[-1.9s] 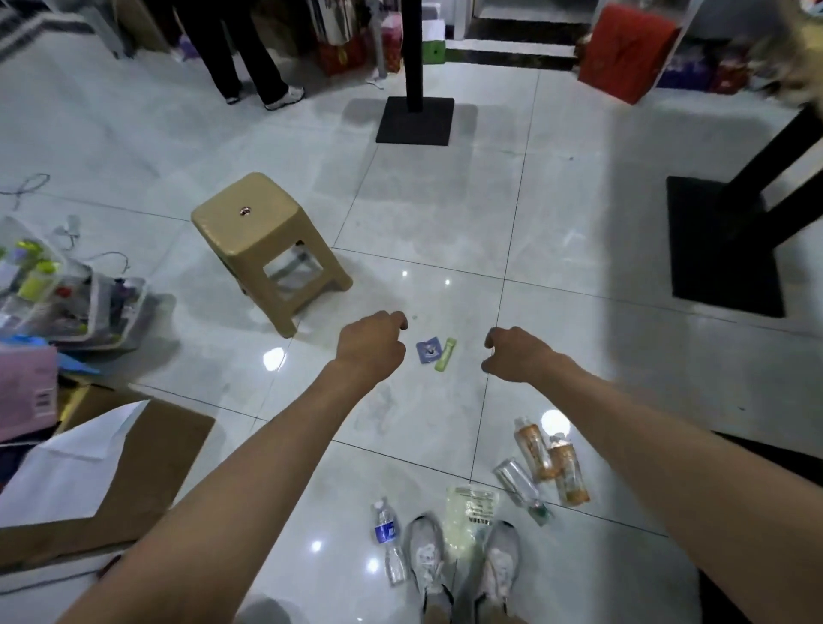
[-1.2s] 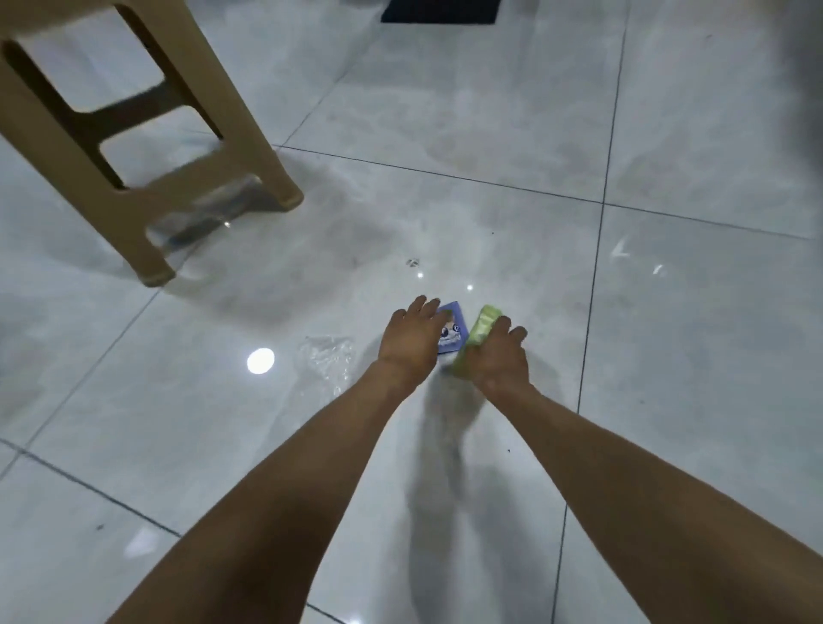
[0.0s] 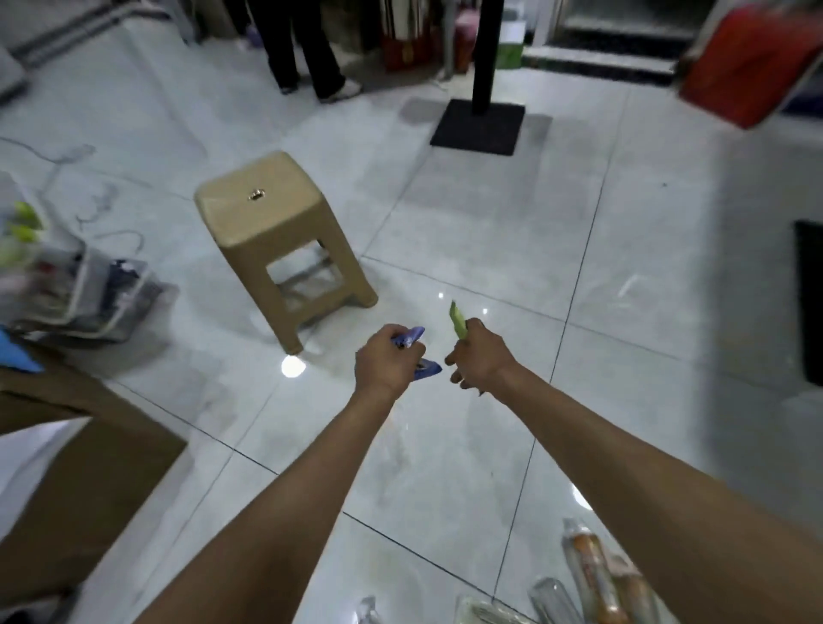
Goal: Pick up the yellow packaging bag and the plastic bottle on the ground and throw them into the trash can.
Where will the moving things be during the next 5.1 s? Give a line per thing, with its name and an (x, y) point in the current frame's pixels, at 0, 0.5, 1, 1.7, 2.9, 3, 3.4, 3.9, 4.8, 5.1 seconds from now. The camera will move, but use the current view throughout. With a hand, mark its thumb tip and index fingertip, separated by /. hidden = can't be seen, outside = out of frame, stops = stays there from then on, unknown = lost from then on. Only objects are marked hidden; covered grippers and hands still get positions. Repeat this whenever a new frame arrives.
small blue wrapper: (415, 352) hidden hidden hidden hidden hidden outside hidden hidden hidden

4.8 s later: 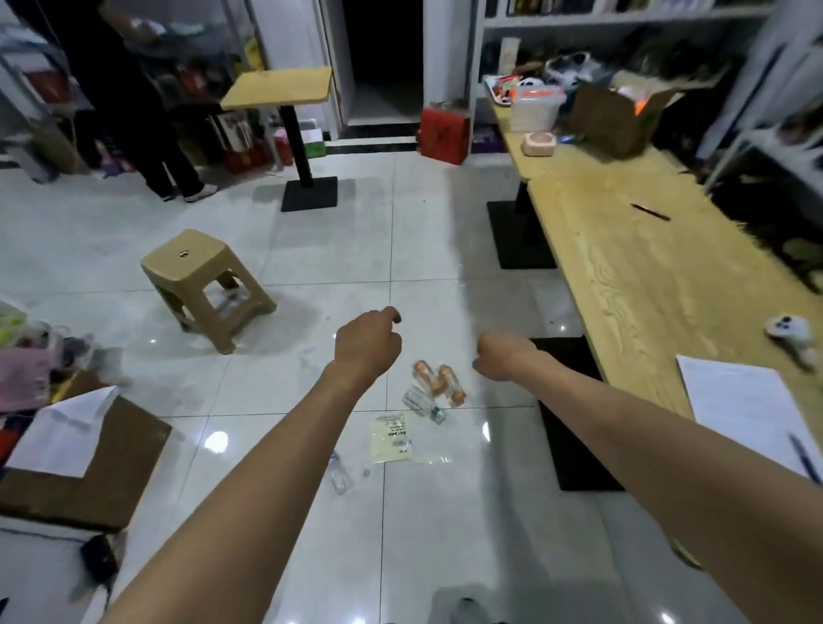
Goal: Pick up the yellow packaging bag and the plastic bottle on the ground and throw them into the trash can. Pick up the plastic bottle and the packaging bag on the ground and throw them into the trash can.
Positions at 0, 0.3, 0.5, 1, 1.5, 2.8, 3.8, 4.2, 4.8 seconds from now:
clear bottle with green and white label: (423, 404) (423, 404) (423, 404) (423, 404) (425, 403) (308, 224) outside outside outside
orange-label plastic bottle: (427, 377) (427, 377) (427, 377) (427, 377) (423, 375) (359, 218) outside outside (152, 593)
left hand: (384, 329)/(395, 312) (397, 326)/(407, 311) (380, 304)/(393, 293) (383, 330)/(395, 322) (417, 399)/(420, 385) (321, 217)/(308, 227) outside outside outside
right hand: (483, 359)/(486, 354) (488, 355)/(491, 357) (466, 330)/(470, 328) (435, 330)/(441, 330) (421, 370)/(434, 365) (342, 214)/(358, 208) outside outside (164, 602)/(170, 590)

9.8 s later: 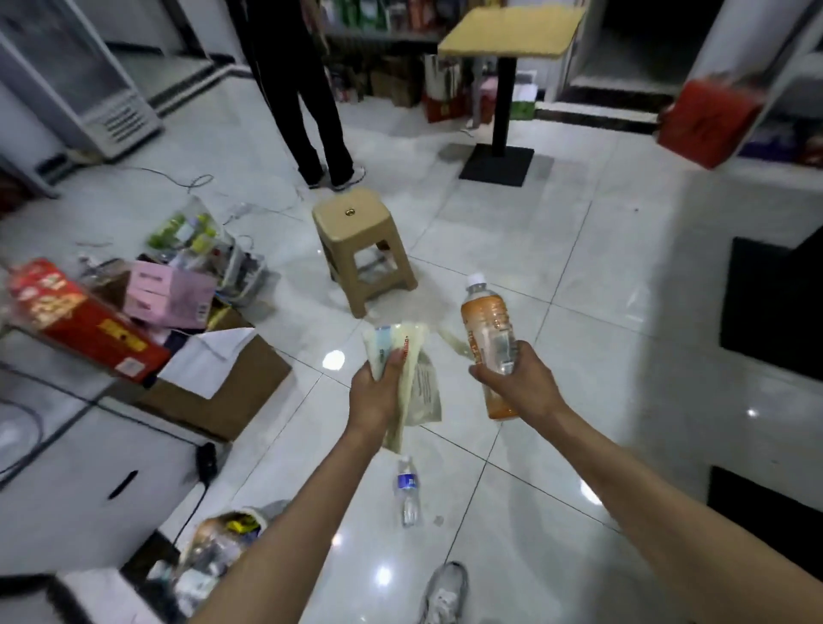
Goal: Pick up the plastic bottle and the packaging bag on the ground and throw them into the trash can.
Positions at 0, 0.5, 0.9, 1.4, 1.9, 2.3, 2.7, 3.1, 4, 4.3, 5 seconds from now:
orange-label plastic bottle: (491, 347) (290, 356) (14, 516) (38, 546) (215, 524) (229, 523) stops
pale yellow packaging bag: (405, 377) (175, 428) outside outside (201, 566) (205, 566) (194, 567) (183, 590) stops
left hand: (398, 347)/(406, 365) (124, 420)/(152, 412) outside outside (187, 577)/(181, 576) (201, 571)/(190, 581) (185, 578)/(187, 585) (136, 620)/(147, 613) (28, 586)/(39, 574) outside (258, 504)/(277, 475)
right hand: (474, 366)/(497, 348) (255, 397)/(294, 354) outside/(32, 517) (2, 585)/(58, 549) (208, 537)/(222, 525) (222, 542)/(238, 522) (223, 535)/(238, 521) (218, 533)/(231, 506) (124, 523)/(119, 519) (46, 493)/(56, 489) (421, 558)/(425, 530)

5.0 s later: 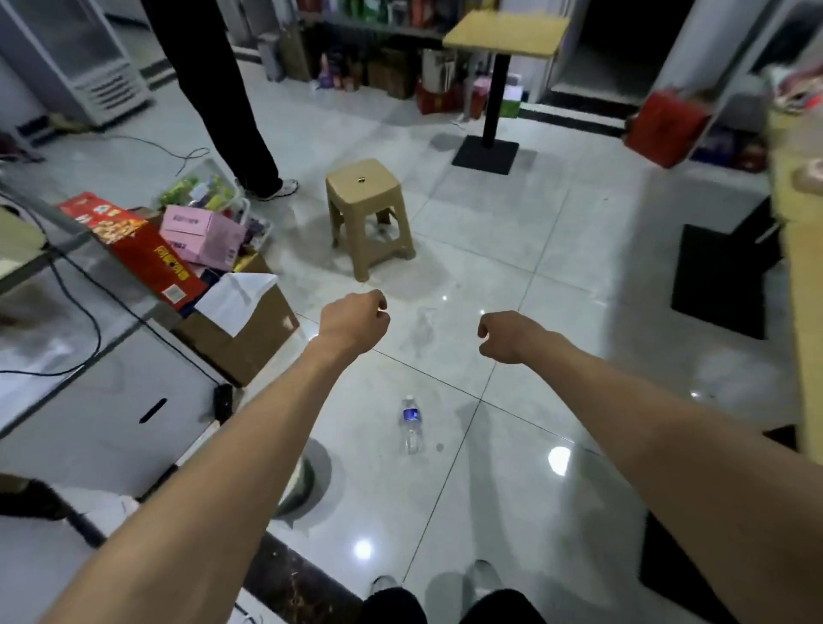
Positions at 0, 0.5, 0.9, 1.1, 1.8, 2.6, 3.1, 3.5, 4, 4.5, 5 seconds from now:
blue-label water bottle: (411, 423) (411, 423) (411, 423) (411, 423) (408, 418) (353, 375) (249, 430) (223, 450) (255, 476) stops
left hand: (378, 311)/(383, 302) (376, 323)/(384, 313) (353, 332)/(364, 324) (369, 375)/(382, 365) (398, 409)/(406, 405) (337, 378)/(337, 360) (226, 446)/(220, 421) (189, 465)/(193, 435) (226, 471)/(232, 449) (207, 450)/(204, 438) (228, 374)/(233, 368)
right hand: (489, 345)/(486, 339) (462, 349)/(463, 337) (417, 344)/(422, 337) (421, 372)/(426, 368) (406, 425)/(415, 419) (360, 377)/(358, 359) (259, 429)/(246, 409) (216, 456)/(221, 428) (253, 484)/(258, 463) (228, 454)/(234, 460) (266, 368)/(269, 365)

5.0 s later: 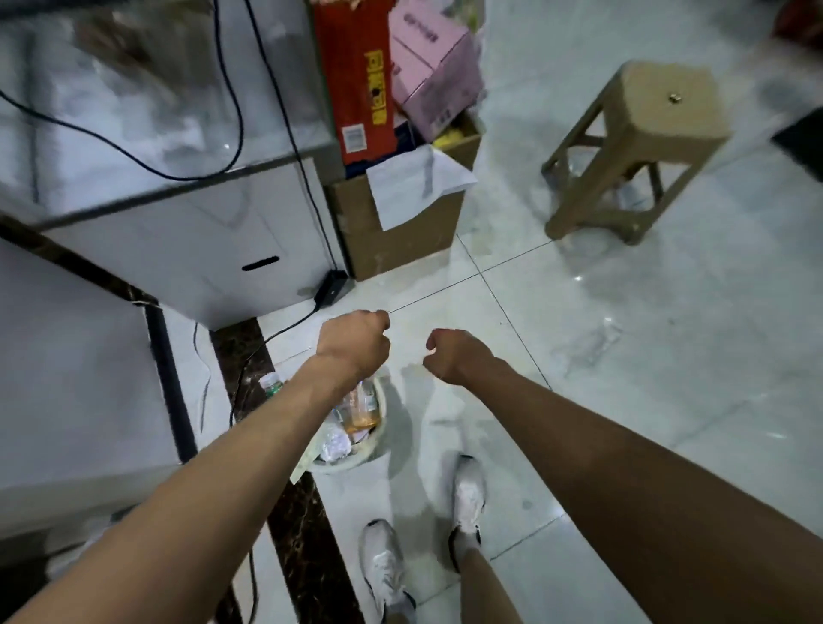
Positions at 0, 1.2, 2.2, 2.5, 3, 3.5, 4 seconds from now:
clear crumpled plastic wrapper: (589, 346) (589, 346) (580, 348) (575, 361) (592, 343) (459, 369) (342, 419)
left hand: (375, 332)/(384, 319) (661, 337)/(662, 333) (568, 348)/(572, 353) (583, 336)/(583, 345) (586, 316)/(592, 325) (430, 371)/(431, 370) (308, 455)/(315, 456)
right hand: (430, 355)/(433, 344) (727, 404)/(722, 395) (585, 358)/(583, 361) (602, 349)/(615, 355) (633, 337)/(636, 341) (498, 353)/(500, 351) (348, 379)/(336, 379)

